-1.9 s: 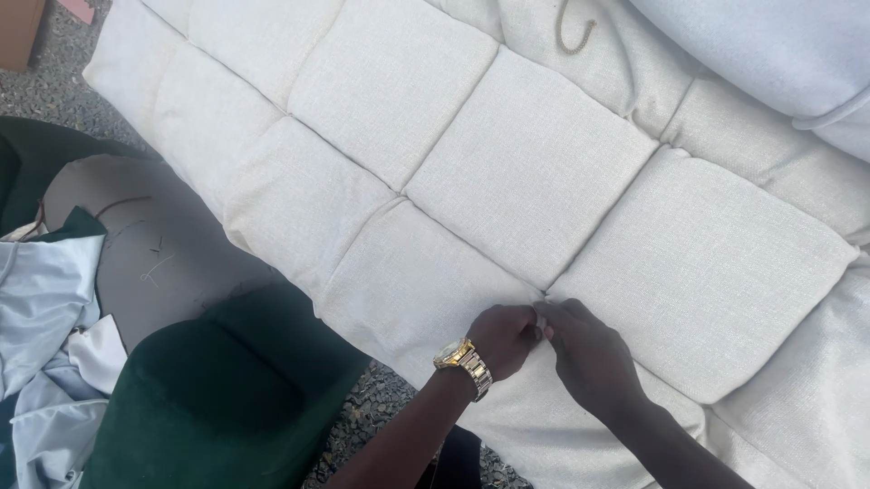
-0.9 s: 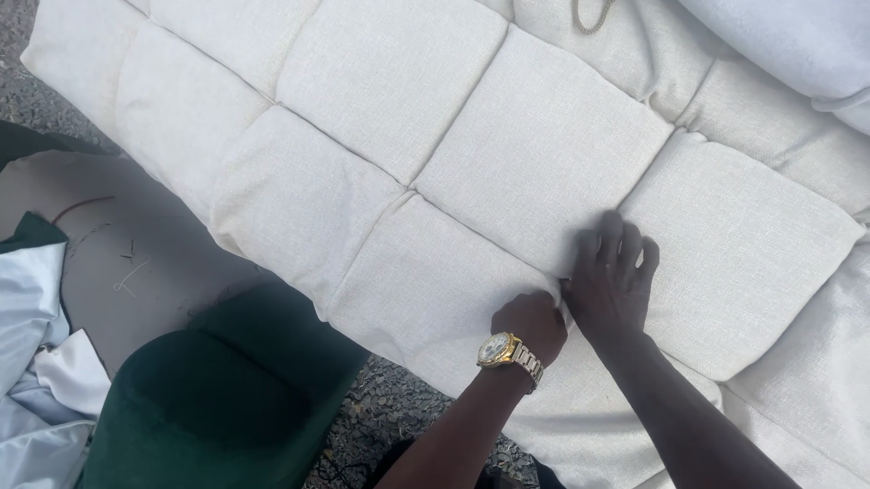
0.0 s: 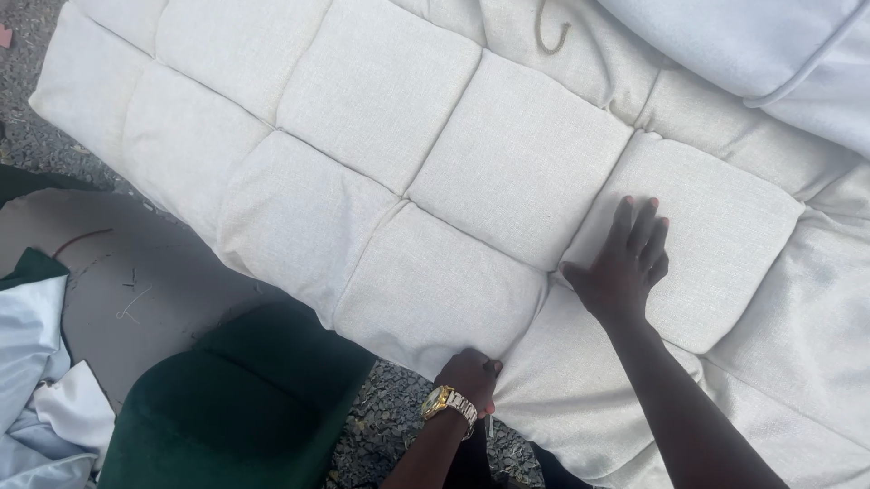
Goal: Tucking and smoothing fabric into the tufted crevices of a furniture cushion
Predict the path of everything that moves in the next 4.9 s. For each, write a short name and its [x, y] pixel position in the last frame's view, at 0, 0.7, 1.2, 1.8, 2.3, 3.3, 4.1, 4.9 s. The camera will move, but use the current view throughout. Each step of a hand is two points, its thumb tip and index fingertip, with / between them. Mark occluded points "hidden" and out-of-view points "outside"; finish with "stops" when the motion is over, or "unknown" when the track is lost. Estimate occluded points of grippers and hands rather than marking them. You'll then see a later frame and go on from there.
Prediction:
cream upholstery fabric with white backing: [523, 170] [525, 141] [539, 117] [546, 111] [547, 110] [551, 143] [583, 179] [728, 243]
left hand: [496, 361]/[493, 387] [530, 220]/[521, 170] [546, 192]/[519, 117] [538, 195]/[515, 119] [531, 204]/[515, 118] [534, 202]/[513, 129] [586, 391]/[563, 327] [572, 414]/[552, 326]
right hand: [564, 271]/[632, 199] [570, 252]/[642, 208] [613, 181]/[688, 130] [650, 117]/[727, 87] [626, 161]/[710, 102] [579, 264]/[627, 224] [626, 390]/[621, 366] outside

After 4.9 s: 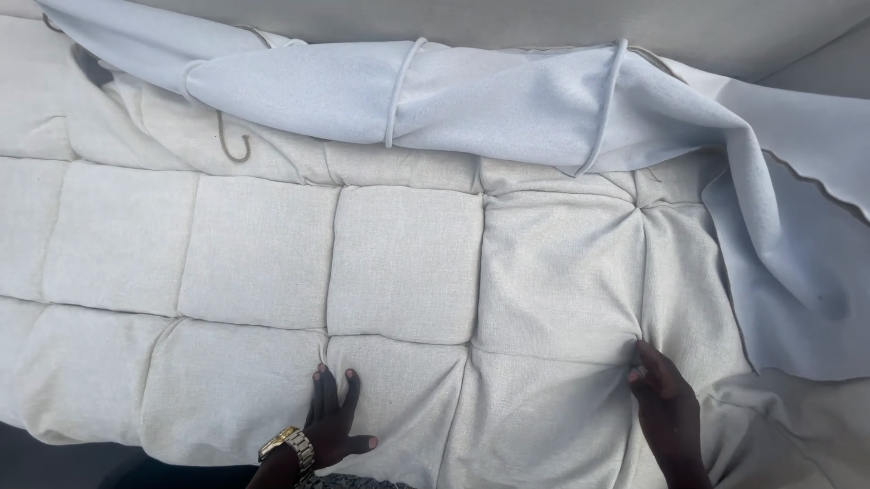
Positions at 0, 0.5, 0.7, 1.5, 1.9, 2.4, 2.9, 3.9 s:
cream upholstery fabric with white backing: [435, 251] [433, 253] [431, 244] [455, 264] [454, 262] [466, 271] [448, 264] [446, 274]
left hand: [385, 447]/[353, 373] [382, 451]/[350, 372] [382, 451]/[352, 374] [555, 360]/[557, 351] [565, 356]/[554, 358] [527, 391]/[533, 381] [514, 387]/[529, 360] [505, 380]/[512, 357]
right hand: [635, 374]/[638, 344] [598, 334]/[620, 346] [613, 351]/[618, 349] [601, 396]/[611, 358] [594, 364]/[586, 360] [584, 424]/[575, 388] [552, 409]/[550, 360] [540, 396]/[522, 362]

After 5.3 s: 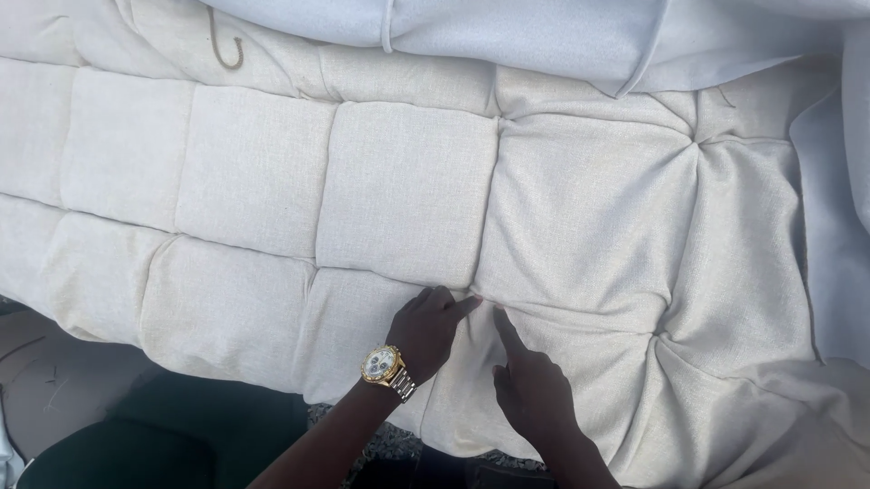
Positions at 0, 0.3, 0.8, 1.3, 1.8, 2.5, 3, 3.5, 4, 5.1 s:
cream upholstery fabric with white backing: [435, 197] [423, 196] [434, 196] [443, 206] [470, 208] [467, 211] [488, 210] [508, 217] [494, 207] [449, 196]
left hand: [449, 317]/[476, 299] [449, 314]/[472, 292] [446, 317]/[474, 295] [516, 335]/[528, 313] [519, 343]/[543, 321] [572, 361]/[583, 327] [571, 367]/[591, 339] [601, 386]/[642, 339] [604, 377]/[626, 340] [455, 336]/[483, 301]
right hand: [503, 368]/[499, 305] [497, 360]/[486, 290] [556, 374]/[543, 308] [550, 362]/[546, 313] [563, 358]/[551, 336] [589, 357]/[589, 325] [614, 378]/[604, 344] [664, 404]/[644, 336] [622, 363]/[628, 348] [514, 353]/[510, 321]

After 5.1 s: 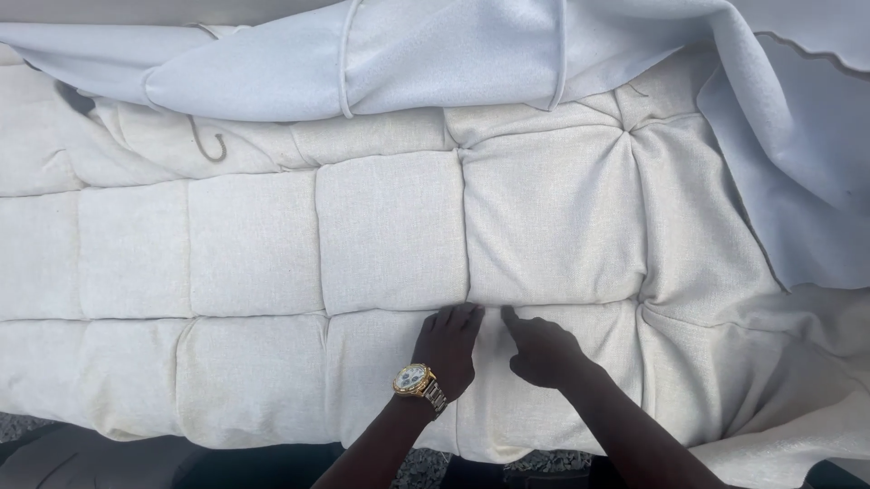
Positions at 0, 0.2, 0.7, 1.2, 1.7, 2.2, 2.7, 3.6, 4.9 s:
cream upholstery fabric with white backing: [428, 231] [431, 234] [442, 228] [454, 207] [482, 188] [502, 183] [544, 179] [532, 185] [566, 178]
left hand: [464, 354]/[482, 316] [476, 337]/[487, 310] [495, 251]/[465, 224] [506, 249]/[474, 215] [608, 179]/[635, 162] [649, 174]/[658, 179] [616, 226]/[640, 225] [627, 250]/[643, 250] [723, 212]/[734, 216]
right hand: [519, 356]/[510, 328] [494, 355]/[484, 332] [611, 290]/[639, 249] [638, 264]/[637, 235] [637, 255]/[652, 228] [670, 259]/[688, 261] [635, 278]/[659, 258] [625, 303]/[662, 272] [631, 301]/[664, 265]

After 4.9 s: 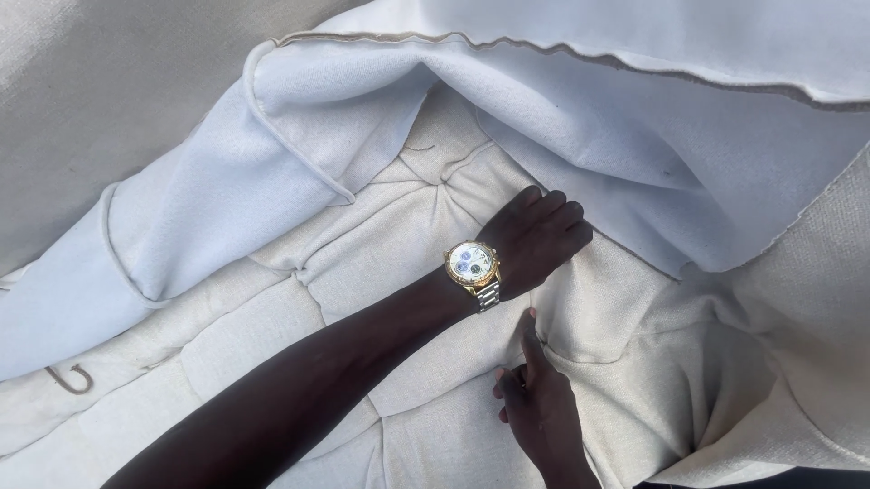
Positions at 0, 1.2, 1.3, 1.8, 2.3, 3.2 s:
cream upholstery fabric with white backing: [381, 272] [388, 279] [388, 271] [386, 277] [375, 268] [347, 262]
left hand: [559, 229]/[567, 235] [504, 319]/[525, 301] [484, 320]/[524, 297] [466, 305]/[511, 283] [505, 281]/[506, 273] [445, 193]/[453, 179]
right hand: [505, 373]/[534, 304] [518, 371]/[533, 308] [521, 374]/[525, 303] [515, 372]/[534, 298] [509, 348]/[515, 276] [463, 272]/[470, 215]

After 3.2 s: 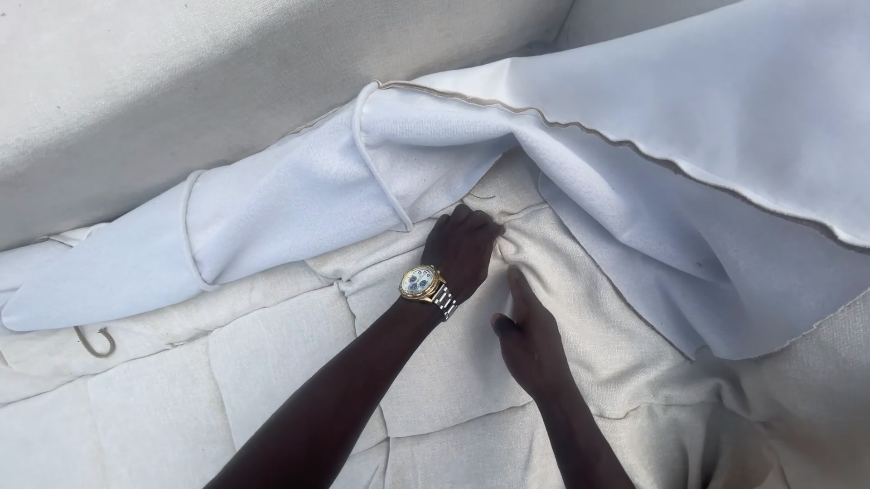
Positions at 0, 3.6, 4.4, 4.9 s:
cream upholstery fabric with white backing: [394, 285] [375, 322] [379, 278] [376, 253]
left hand: [493, 241]/[501, 230] [455, 432]/[459, 422] [484, 292]/[518, 285] [505, 270]/[503, 273]
right hand: [500, 315]/[513, 264] [517, 320]/[529, 304] [505, 353]/[517, 308] [530, 316]/[525, 301]

